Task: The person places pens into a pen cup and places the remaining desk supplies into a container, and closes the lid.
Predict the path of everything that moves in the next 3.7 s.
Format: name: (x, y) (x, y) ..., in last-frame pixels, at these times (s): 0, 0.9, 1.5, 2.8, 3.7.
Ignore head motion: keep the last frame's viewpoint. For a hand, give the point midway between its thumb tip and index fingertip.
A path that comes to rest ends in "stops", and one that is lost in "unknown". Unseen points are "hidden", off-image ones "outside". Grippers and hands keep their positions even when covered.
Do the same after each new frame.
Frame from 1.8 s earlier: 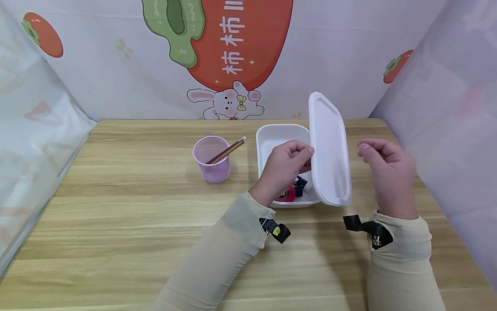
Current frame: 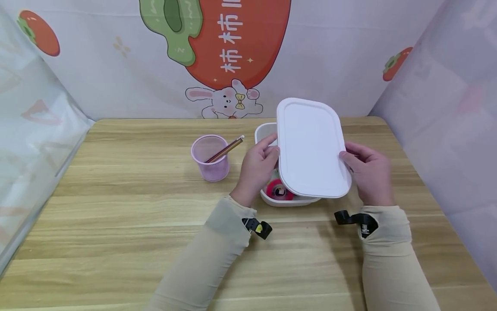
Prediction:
white plastic container lid: (312, 148) (294, 151) (291, 156) (289, 162) hidden
left hand: (279, 139) (263, 143) (259, 152) (259, 161) unknown
right hand: (343, 147) (326, 150) (320, 152) (316, 158) unknown

